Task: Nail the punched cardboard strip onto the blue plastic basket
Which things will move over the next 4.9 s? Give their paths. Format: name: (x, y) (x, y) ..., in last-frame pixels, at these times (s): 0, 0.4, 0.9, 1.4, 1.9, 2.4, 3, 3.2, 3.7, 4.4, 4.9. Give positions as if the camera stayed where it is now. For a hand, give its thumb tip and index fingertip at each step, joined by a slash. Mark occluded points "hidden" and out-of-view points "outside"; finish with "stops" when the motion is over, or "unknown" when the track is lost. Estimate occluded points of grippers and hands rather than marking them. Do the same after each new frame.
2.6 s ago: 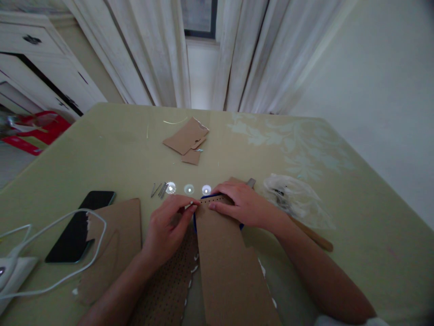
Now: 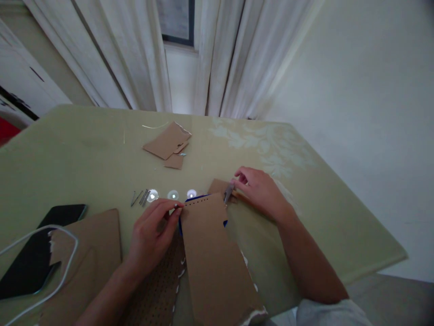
wooden-handled hammer: (229, 192) (232, 189) (240, 175) (207, 167) (210, 171) (210, 169) (207, 173) stops
right hand: (232, 182)/(235, 181) (240, 199)/(242, 200) (244, 183)/(246, 187) (207, 178)/(212, 185) (210, 198)/(218, 187) stops

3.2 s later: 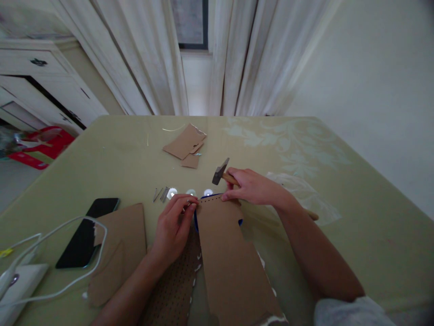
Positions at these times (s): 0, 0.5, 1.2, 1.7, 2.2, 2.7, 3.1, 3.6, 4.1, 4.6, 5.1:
wooden-handled hammer: (221, 172) (221, 173) (220, 174) (220, 174) (220, 174) (220, 175) (220, 176) (220, 171) (205, 185) (203, 188) (210, 179)
cardboard strip with one row of holes: (231, 260) (232, 260) (232, 260) (232, 261) (232, 261) (232, 261) (232, 261) (233, 259) (234, 260) (239, 262) (228, 269)
small steel nail: (191, 205) (192, 203) (192, 202) (192, 203) (192, 203) (191, 203) (192, 202) (196, 201) (198, 202) stops
right hand: (223, 198)/(233, 188) (222, 198)/(233, 189) (222, 198)/(232, 188) (222, 198)/(232, 188) (222, 198)/(232, 189) (222, 198)/(232, 189) (221, 198)/(232, 190) (222, 183)/(226, 185) (208, 201)/(212, 205) (209, 199)/(216, 205) (211, 195)/(217, 202)

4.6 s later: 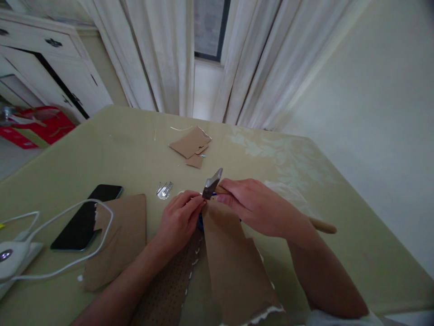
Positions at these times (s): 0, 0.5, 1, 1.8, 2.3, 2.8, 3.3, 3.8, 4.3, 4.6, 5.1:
wooden-handled hammer: (213, 185) (221, 177) (234, 180) (224, 179) (221, 181) (220, 180) (218, 169) (214, 179) (214, 181) (212, 184) (218, 180)
cardboard strip with one row of holes: (236, 258) (225, 264) (219, 261) (218, 257) (214, 256) (224, 251) (225, 250) (229, 251) (233, 248) (235, 248) (233, 244)
right hand: (219, 195)/(222, 201) (221, 192)/(224, 199) (224, 199)/(237, 196) (217, 208)/(224, 191) (218, 205)/(224, 193) (216, 199)/(223, 190) (216, 180)/(213, 188) (212, 189)/(216, 196) (213, 190)/(214, 196) (214, 192)/(217, 199) (215, 189)/(215, 195)

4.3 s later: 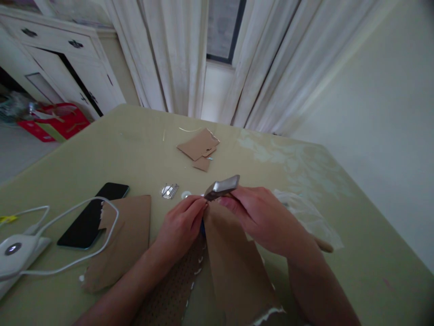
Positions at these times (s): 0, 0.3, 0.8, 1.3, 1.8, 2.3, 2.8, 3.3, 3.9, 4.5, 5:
wooden-handled hammer: (222, 188) (221, 191) (226, 187) (228, 187) (224, 191) (215, 195) (223, 190) (218, 190) (218, 192) (206, 198) (211, 191)
cardboard strip with one row of holes: (239, 261) (243, 261) (241, 254) (243, 252) (243, 255) (243, 257) (243, 257) (235, 259) stops
left hand: (202, 206)/(209, 205) (202, 206)/(210, 205) (203, 207)/(208, 206) (206, 209)/(208, 202) (205, 205)/(210, 207) (204, 207)/(211, 209) (206, 208)/(208, 208) (214, 216)/(213, 201) (215, 219)/(212, 202) stops
right hand: (221, 198)/(222, 204) (222, 200)/(224, 207) (223, 197)/(223, 202) (225, 196)/(223, 200) (220, 200)/(222, 205) (218, 204)/(221, 210) (220, 200)/(223, 207) (217, 200)/(219, 205) (217, 202)/(219, 206) (211, 206)/(217, 210) (210, 202)/(216, 207)

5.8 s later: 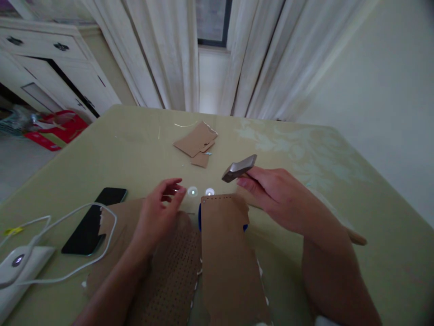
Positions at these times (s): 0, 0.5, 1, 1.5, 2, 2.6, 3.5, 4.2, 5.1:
wooden-handled hammer: (239, 168) (221, 179) (215, 180) (215, 179) (214, 180) (213, 182) (213, 183) (212, 184) (222, 178)
small steel nail: hidden (163, 187) (163, 187) (197, 197) (198, 198) (199, 198) (198, 198) (198, 198) (204, 199)
left hand: (185, 190)/(182, 183) (162, 186)/(162, 186) (161, 186)/(161, 187) (197, 196)/(197, 196) (199, 196)/(200, 195) (199, 198)/(201, 196) (200, 200)/(202, 198) (200, 200)/(202, 198) (202, 202)/(206, 202)
right hand: (237, 179)/(237, 187) (221, 194)/(231, 189) (212, 199)/(224, 188) (211, 202)/(223, 190) (211, 201)/(223, 190) (212, 202)/(223, 191) (212, 202)/(223, 191) (215, 197)/(223, 192) (218, 194)/(222, 200)

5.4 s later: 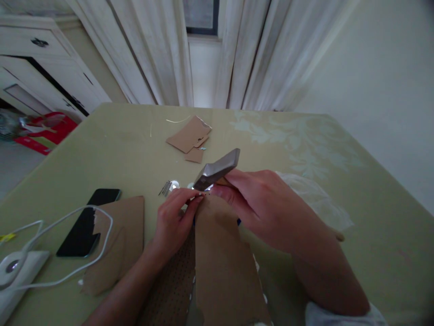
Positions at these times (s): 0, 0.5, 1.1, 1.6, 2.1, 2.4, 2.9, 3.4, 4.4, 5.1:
wooden-handled hammer: (216, 170) (203, 181) (203, 183) (215, 170) (211, 177) (210, 178) (201, 185) (203, 181) (215, 172) (216, 172)
left hand: (197, 197)/(201, 199) (197, 198)/(201, 200) (198, 198)/(201, 199) (198, 199)/(201, 196) (206, 205)/(201, 193) (206, 204)/(203, 194) (206, 203)/(203, 194) (206, 203)/(202, 194) (202, 202)/(198, 190) (203, 203)/(200, 189)
right hand: (210, 190)/(215, 194) (208, 192)/(220, 198) (207, 193)/(219, 199) (216, 184)/(220, 191) (214, 189)/(220, 194) (209, 193)/(217, 198) (207, 194)/(218, 199) (205, 195)/(213, 197) (219, 182)/(222, 186) (220, 182)/(223, 187)

